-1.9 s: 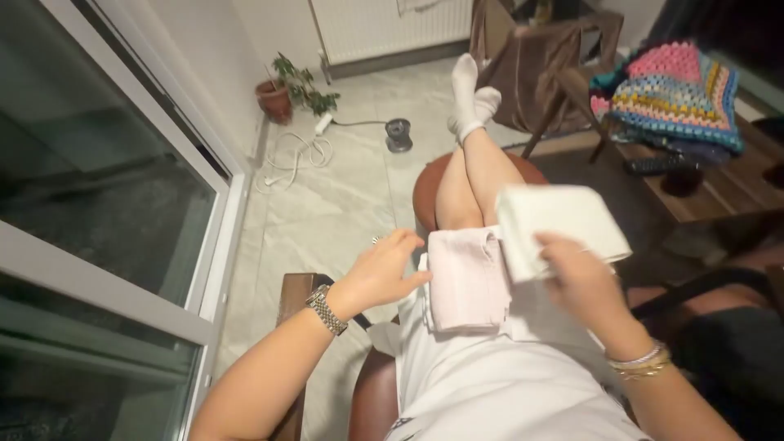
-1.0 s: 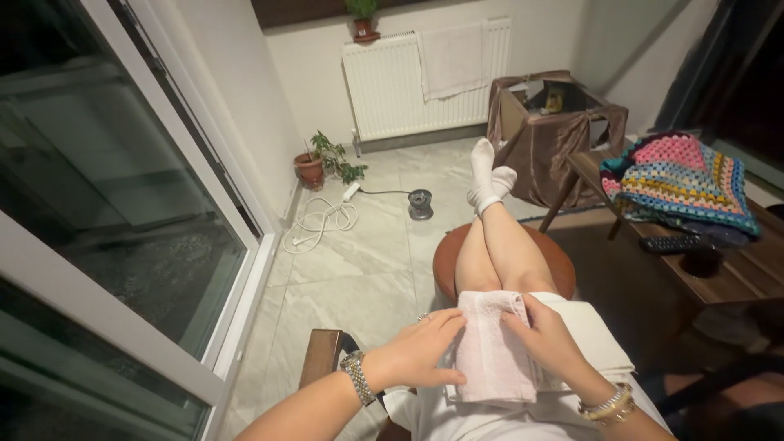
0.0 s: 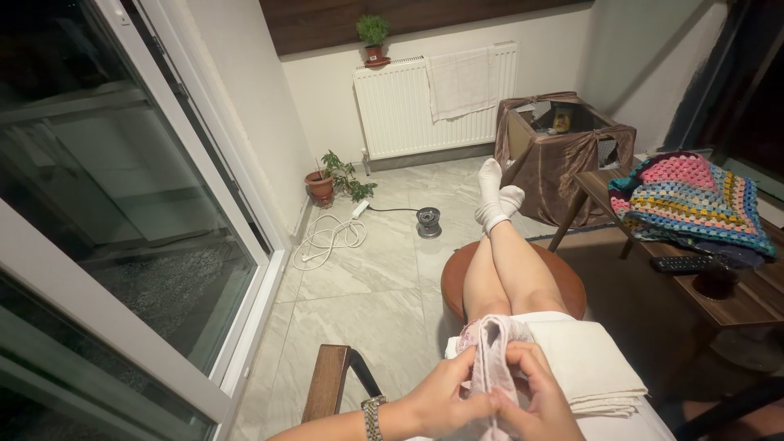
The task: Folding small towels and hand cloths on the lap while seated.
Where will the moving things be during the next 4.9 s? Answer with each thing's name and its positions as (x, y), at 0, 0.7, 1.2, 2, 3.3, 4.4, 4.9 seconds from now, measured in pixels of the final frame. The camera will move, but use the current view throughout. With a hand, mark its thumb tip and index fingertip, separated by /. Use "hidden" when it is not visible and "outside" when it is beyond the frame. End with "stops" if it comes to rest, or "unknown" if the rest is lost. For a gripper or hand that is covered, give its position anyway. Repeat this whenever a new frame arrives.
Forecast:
pale pink terry towel: (494, 361) (516, 368) (540, 365) (506, 372) (532, 327) (502, 353) (562, 347)
left hand: (498, 403)/(501, 359) (453, 346)/(466, 337) (423, 297)/(426, 294) (451, 344)/(454, 325) (425, 323)/(428, 305) (489, 396)/(493, 364) (435, 314)/(434, 306)
right hand: (494, 392)/(493, 356) (566, 360)/(564, 340) (652, 346)/(674, 335) (555, 368)/(559, 362) (635, 347)/(645, 329) (521, 398)/(527, 353) (575, 395)/(560, 379)

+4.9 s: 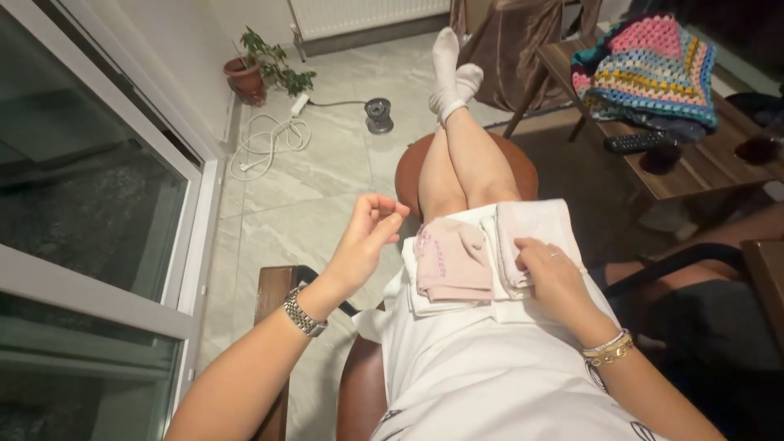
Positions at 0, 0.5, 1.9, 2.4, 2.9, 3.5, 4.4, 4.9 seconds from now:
pale pink terry towel: (539, 239) (553, 227) (553, 227) (553, 227) (553, 227) hidden hidden hidden
pink lace-trimmed towel: (453, 261) (448, 258) (454, 234) (494, 261) (483, 264) (503, 258) (505, 263) (486, 238)
left hand: (394, 215)/(393, 206) (413, 234)/(412, 222) (397, 222)/(425, 206) (392, 197)/(415, 198) (433, 236)/(420, 226) (415, 219)/(429, 230) (380, 226)/(384, 215) (375, 204)/(394, 198)
right hand: (535, 277)/(523, 265) (466, 239)/(470, 214) (503, 251)/(491, 246) (581, 190)/(558, 189) (536, 248)/(533, 243) (598, 205)/(576, 201) (619, 237)/(608, 227) (581, 213)/(560, 210)

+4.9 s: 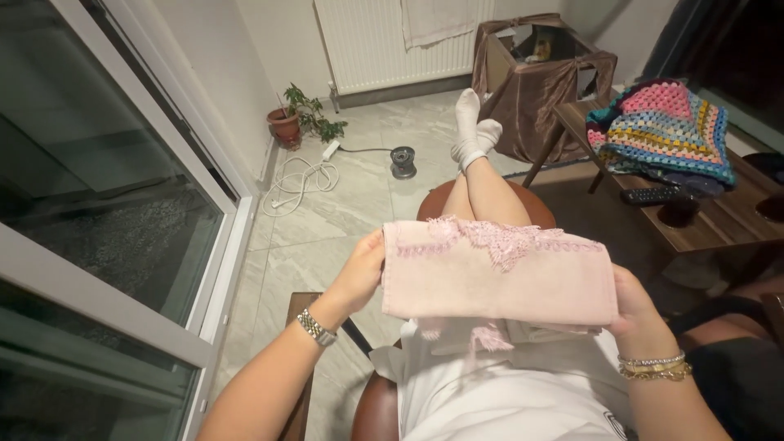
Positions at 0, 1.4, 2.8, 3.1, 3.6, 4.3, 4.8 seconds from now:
pink lace-trimmed towel: (499, 276) (568, 254) (585, 261) stops
white embroidered towel: hidden (466, 301) (494, 275) (489, 277) (477, 282) (457, 291) (451, 320)
left hand: (396, 240)/(413, 235) (435, 319)/(418, 287) (463, 326)/(461, 244) (470, 355)/(460, 245) (472, 317)/(455, 237) (415, 255)/(419, 248) (444, 293)/(449, 276)
right hand: (594, 260)/(573, 255) (520, 309)/(527, 286) (538, 266)/(516, 259) (528, 273)/(504, 257) (505, 292)/(486, 273) (496, 296)/(517, 250) (448, 340)/(457, 279)

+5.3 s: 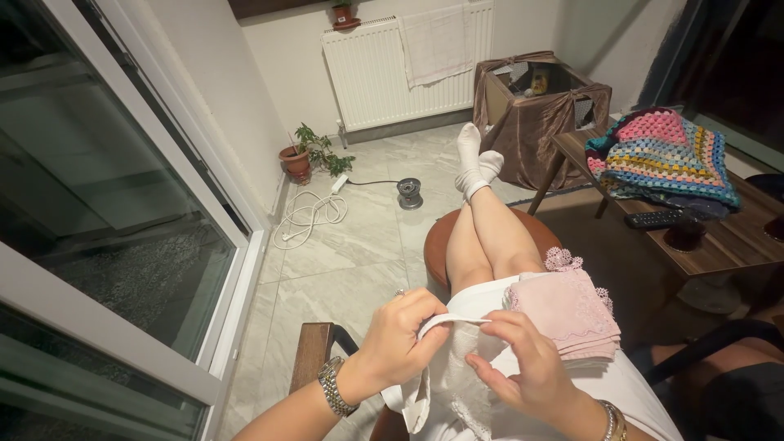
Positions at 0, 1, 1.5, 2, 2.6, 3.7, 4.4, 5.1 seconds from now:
white embroidered towel: (453, 361) (504, 344) (510, 335) (524, 349) (544, 348) (517, 304) (535, 312) (498, 299)
left hand: (443, 326)/(441, 321) (394, 286)/(391, 271) (369, 301)/(355, 273) (445, 357)/(475, 316) (424, 334)/(465, 333) (412, 280)/(413, 266) (414, 297)/(405, 283) (408, 274)/(427, 267)
right hand: (470, 359)/(489, 328) (571, 304)/(594, 291) (622, 306)/(612, 306) (601, 251)/(563, 254) (609, 234)/(561, 254) (587, 291)/(581, 279) (615, 304)/(627, 293) (556, 298)/(546, 260)

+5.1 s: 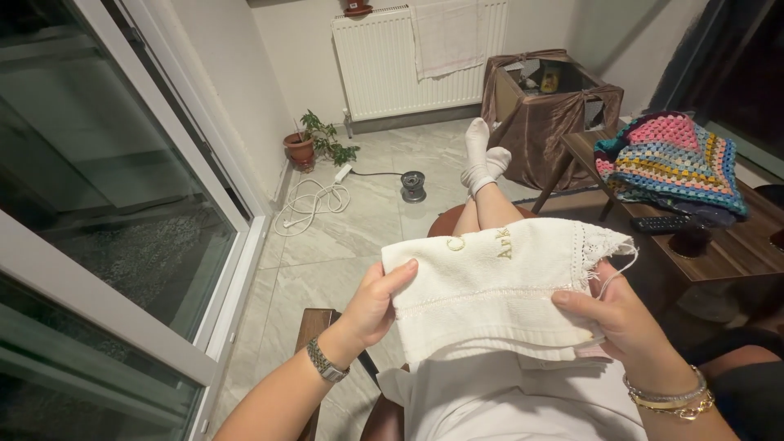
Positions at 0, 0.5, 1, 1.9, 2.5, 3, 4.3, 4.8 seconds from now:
pink lace-trimmed towel: (572, 311) (572, 311) (572, 311) (572, 311) (572, 311) (572, 311) (497, 352) (468, 330)
white embroidered towel: (502, 292) (531, 301) (535, 302) (476, 309) (473, 333) (473, 344) hidden (501, 289)
left hand: (414, 263)/(433, 257) (410, 256)/(460, 277) (415, 261)/(441, 272) (458, 349)/(453, 268) (452, 349)/(451, 289) (439, 369)/(437, 323) (423, 279)/(479, 314) (455, 321)/(447, 312)
right hand: (560, 294)/(551, 256) (618, 306)/(580, 255) (620, 318)/(588, 256) (499, 341)/(509, 329) (479, 330)/(480, 298) (498, 322)/(502, 299) (544, 349)/(537, 291) (529, 295)/(519, 278)

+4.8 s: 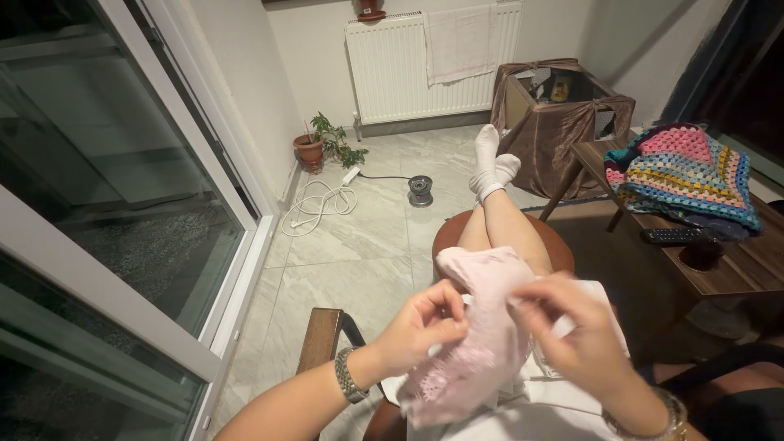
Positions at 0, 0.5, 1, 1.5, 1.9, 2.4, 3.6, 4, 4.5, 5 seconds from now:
pink lace-trimmed towel: (475, 337) (470, 350) (470, 342) (470, 341) (467, 342) (488, 306) (485, 319) (485, 326) (519, 357) (496, 339)
left hand: (463, 328)/(455, 318) (475, 363)/(481, 341) (473, 348)/(473, 290) (463, 327)/(480, 304) (465, 329)/(474, 310) (401, 268)/(414, 266) (399, 264)/(412, 258) (401, 272)/(400, 263) (450, 335)/(438, 298) (425, 332)/(464, 298)
right hand: (538, 304)/(528, 287) (472, 383)/(461, 323) (480, 340)/(482, 325) (472, 347)/(477, 332) (475, 347)/(473, 330) (559, 281)/(553, 252) (596, 288)/(589, 277) (597, 309)/(602, 302) (651, 308)/(658, 299) (636, 288)/(656, 276)

